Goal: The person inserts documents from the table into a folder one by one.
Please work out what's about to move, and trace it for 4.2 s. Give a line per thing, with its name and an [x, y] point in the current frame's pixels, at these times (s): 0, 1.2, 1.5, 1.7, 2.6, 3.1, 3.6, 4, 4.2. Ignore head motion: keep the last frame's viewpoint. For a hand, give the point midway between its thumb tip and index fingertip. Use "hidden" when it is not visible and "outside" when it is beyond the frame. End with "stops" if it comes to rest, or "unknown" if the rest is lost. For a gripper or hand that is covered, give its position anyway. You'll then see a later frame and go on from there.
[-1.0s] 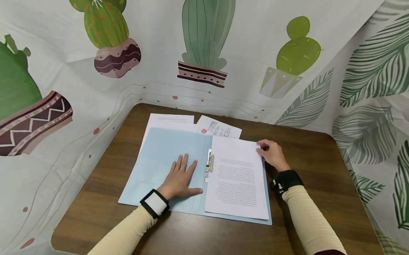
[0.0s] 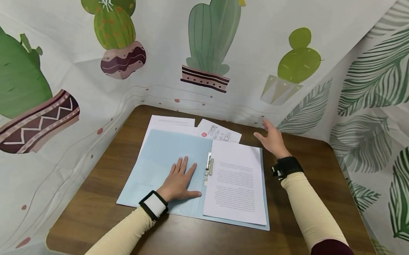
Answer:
right hand: [256, 126] [235, 133] [234, 134] [233, 135] [231, 135] [232, 133] [234, 141] stops

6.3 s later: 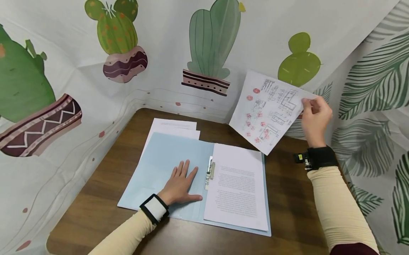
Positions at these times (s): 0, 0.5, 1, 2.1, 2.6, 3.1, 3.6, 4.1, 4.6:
technical drawing sheet with red stamps: [270, 111] [280, 120] [271, 141] [252, 171] [245, 177] [238, 181] stops
right hand: [300, 99] [311, 107] [299, 121] [269, 144] [260, 150] [256, 154] [255, 156] stops

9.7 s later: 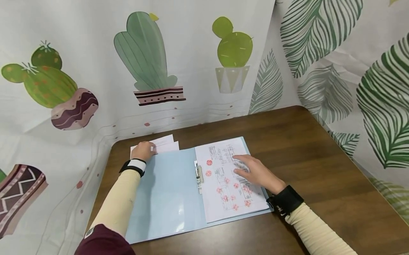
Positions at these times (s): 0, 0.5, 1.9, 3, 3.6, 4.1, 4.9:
plain printed text sheet: [160, 141] [160, 141] [156, 142] [145, 139] [150, 122] [175, 129] [202, 161]
left hand: [153, 150] [152, 150] [146, 150] [124, 118] [119, 104] [143, 110] [172, 129]
right hand: [231, 164] [231, 165] [231, 167] [231, 168] [231, 164] [228, 150] [231, 168]

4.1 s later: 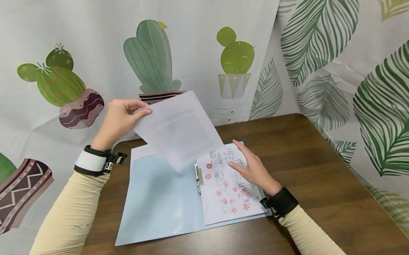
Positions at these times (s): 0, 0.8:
plain printed text sheet: [179, 130] [204, 161]
left hand: [149, 111] [175, 130]
right hand: [228, 153] [231, 170]

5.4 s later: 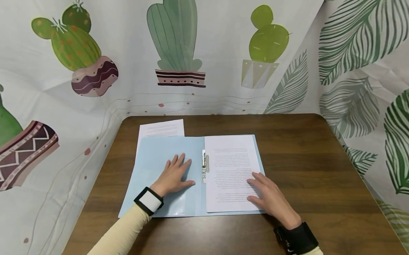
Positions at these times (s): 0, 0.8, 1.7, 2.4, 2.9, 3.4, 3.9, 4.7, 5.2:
printed text sheet with small red diagram: [162, 129] [162, 129] [166, 129] [163, 131] [160, 129] [153, 122] [150, 110] [148, 106] [168, 129]
left hand: [190, 171] [158, 124] [147, 129] [143, 123] [138, 115] [133, 95] [124, 80] [109, 62] [131, 81]

